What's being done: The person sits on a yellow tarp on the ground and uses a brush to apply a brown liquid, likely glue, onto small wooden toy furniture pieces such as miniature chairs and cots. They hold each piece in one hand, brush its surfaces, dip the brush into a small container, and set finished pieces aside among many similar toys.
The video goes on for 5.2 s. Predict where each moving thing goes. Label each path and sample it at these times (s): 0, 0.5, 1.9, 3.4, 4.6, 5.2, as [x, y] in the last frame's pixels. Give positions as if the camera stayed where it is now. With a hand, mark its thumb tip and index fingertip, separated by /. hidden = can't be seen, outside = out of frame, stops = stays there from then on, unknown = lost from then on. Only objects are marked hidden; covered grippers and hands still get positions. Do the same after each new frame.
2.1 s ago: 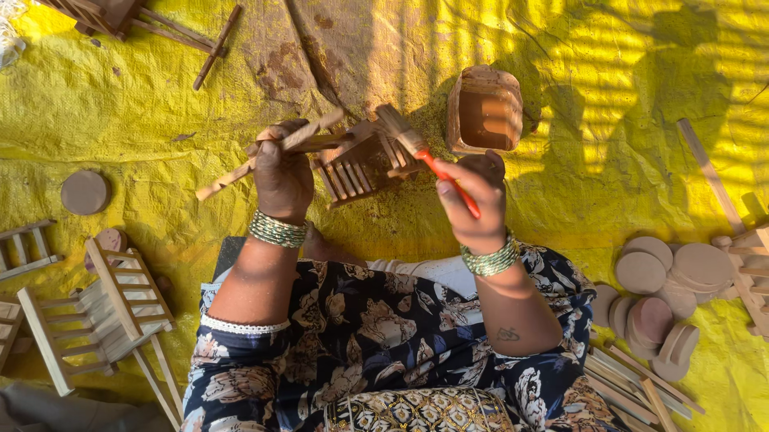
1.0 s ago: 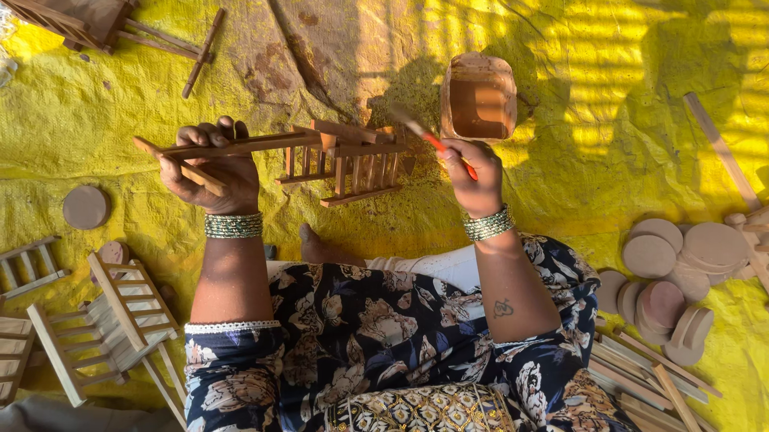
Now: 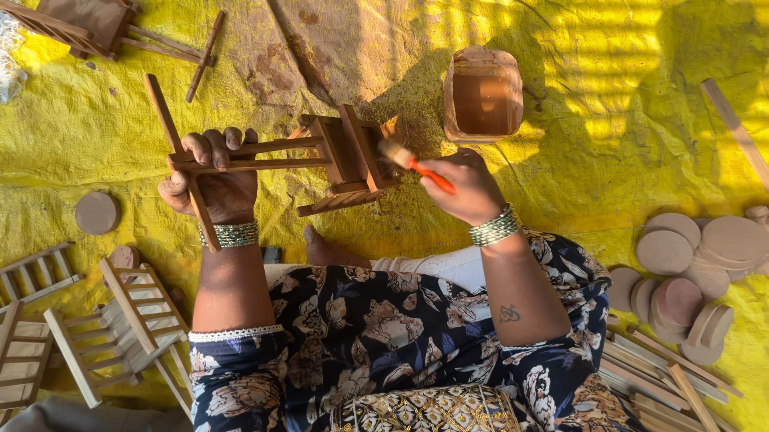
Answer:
orange-handled paintbrush: [417, 167] [420, 193] [432, 189] [415, 182] [406, 158] [408, 153]
left hand: [175, 173]/[205, 162] [199, 175]/[227, 159] [229, 171]/[250, 154] [209, 180]/[235, 140] [188, 173]/[175, 176] [204, 172]/[185, 166]
right hand: [425, 178]/[421, 171] [430, 199]/[422, 198] [444, 197]/[435, 194] [422, 194]/[414, 180] [423, 167]/[415, 155] [419, 168]/[414, 151]

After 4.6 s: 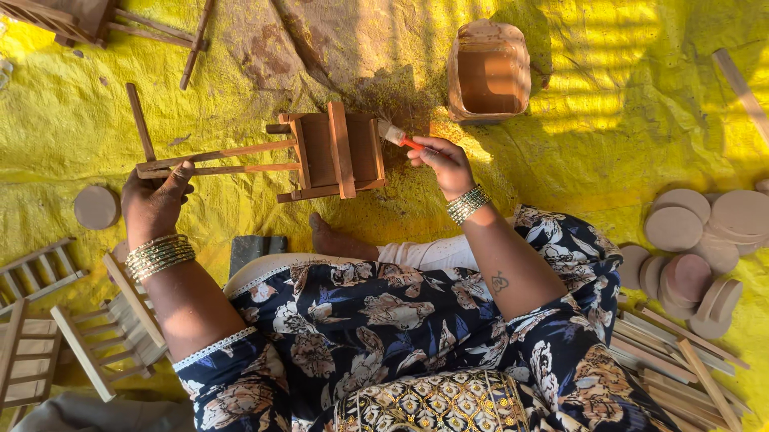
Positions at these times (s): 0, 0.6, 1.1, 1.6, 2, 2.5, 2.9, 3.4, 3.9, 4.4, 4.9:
orange-handled paintbrush: [407, 142] [410, 137] [427, 139] [414, 162] [416, 158] [428, 162] [472, 134] [451, 116] [444, 124] [494, 109] [509, 117]
brown stained wooden toy cart: [324, 151] [337, 153] [338, 155] [367, 170] [372, 173] [372, 180] [375, 179] [360, 139] [355, 132] [259, 145] [69, 149]
left hand: [186, 164]/[174, 167] [203, 162]/[183, 157] [207, 161]/[185, 154] [291, 176]/[239, 157] [318, 178]/[270, 152] [307, 183]/[257, 156] [301, 203]/[261, 184] [288, 204]/[251, 188] [282, 179]/[247, 155] [274, 178]/[240, 166] [130, 154]/[103, 152]
right hand: [425, 150]/[416, 139] [421, 151]/[416, 134] [440, 147]/[435, 137] [432, 180]/[424, 164] [439, 185]/[426, 176] [453, 189]/[443, 179] [490, 145]/[485, 140] [455, 126]/[454, 120] [450, 124]/[448, 119] [486, 103]/[487, 95] [509, 110]/[508, 102]

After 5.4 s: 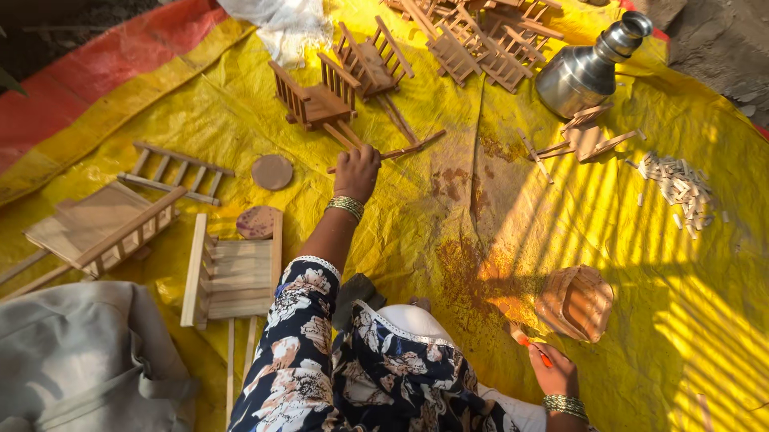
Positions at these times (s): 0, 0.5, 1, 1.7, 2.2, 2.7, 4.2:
orange-handled paintbrush: [526, 342] [520, 337] [515, 320] [522, 314] [540, 318] [608, 289] [575, 331]
pale wooden toy cart: [238, 276] [238, 276] [232, 270] [248, 263] [250, 256] [249, 241] [428, 264]
left hand: [376, 157]/[375, 147] [361, 214]/[357, 172] [276, 279]/[233, 245] [221, 257]/[218, 253] [214, 259]/[211, 248] [197, 236]/[181, 204] [386, 250]/[395, 249]
right hand: [528, 339]/[533, 334] [523, 336]/[525, 333] [521, 321]/[522, 316] [530, 314]/[531, 310] [549, 309]/[547, 304] [656, 311]/[640, 299] [589, 332]/[587, 332]

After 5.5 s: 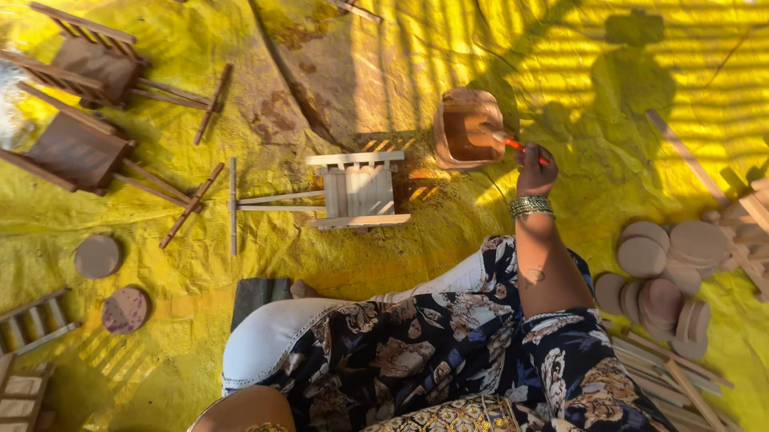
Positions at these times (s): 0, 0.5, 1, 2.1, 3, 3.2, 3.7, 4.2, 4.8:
orange-handled paintbrush: [513, 144] [495, 149] [505, 146] [481, 157] [382, 196] [413, 196] [390, 187] [379, 188] [383, 207]
right hand: [534, 135]/[528, 135] [502, 151]/[504, 148] [517, 154]/[518, 148] [509, 149]/[501, 148] [396, 199]/[389, 194] [419, 195]/[417, 191] [401, 193]/[396, 183] [389, 194]/[384, 182] [396, 211]/[389, 204]

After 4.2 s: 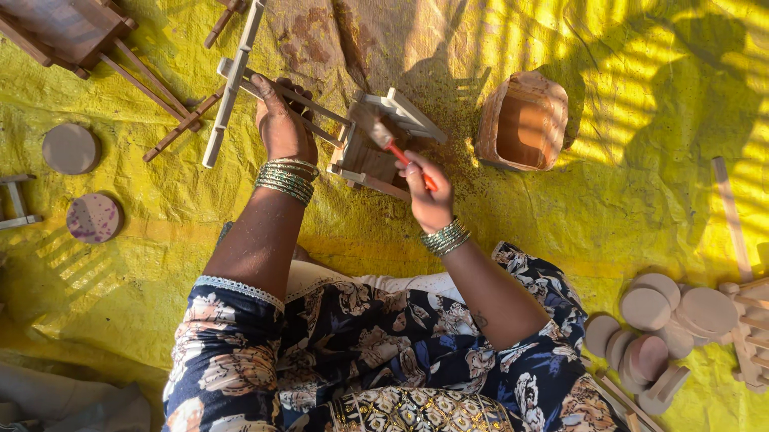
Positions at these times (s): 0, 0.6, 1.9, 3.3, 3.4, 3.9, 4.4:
orange-handled paintbrush: [398, 152] [396, 174] [402, 181] [375, 172] [380, 168] [374, 163] [384, 173]
pale wooden toy cart: [379, 146] [378, 145] [366, 140] [367, 133] [368, 133] [371, 131] [364, 138]
left hand: [252, 75]/[284, 82] [240, 80]/[276, 91] [211, 81]/[250, 87] [214, 81]/[256, 86] [217, 81]/[256, 84] [222, 82]/[262, 86] [244, 84]/[285, 92]
right hand: [407, 163]/[405, 148] [408, 182]/[404, 172] [409, 184]/[405, 178] [391, 186]/[388, 175] [397, 183]/[393, 174] [388, 181]/[384, 167] [398, 194]/[395, 181]

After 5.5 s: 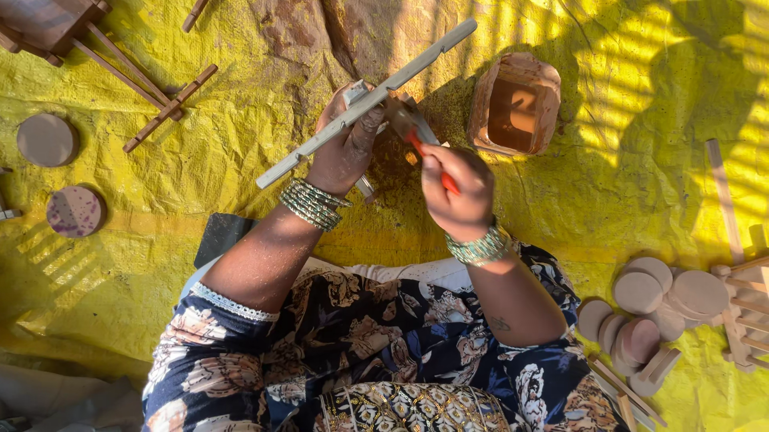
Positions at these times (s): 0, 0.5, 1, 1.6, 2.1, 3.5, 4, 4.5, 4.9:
orange-handled paintbrush: [417, 144] [399, 161] [400, 162] [403, 176] [427, 165] [415, 170] [418, 171] [421, 170] [427, 162]
left hand: [381, 111]/[377, 97] [385, 107]/[385, 93] [384, 103]/[384, 90] [385, 106]/[383, 93] [383, 105]/[384, 92] [383, 110]/[378, 93] [378, 113]/[379, 95] [379, 119]/[377, 101] [359, 115]/[360, 93]
right hand: [430, 158]/[428, 151] [407, 176]/[406, 164] [406, 167]/[409, 167] [407, 189]/[408, 182] [437, 179]/[436, 172] [426, 175]/[424, 171] [430, 176]/[425, 174] [432, 180]/[428, 175] [437, 183]/[432, 177]

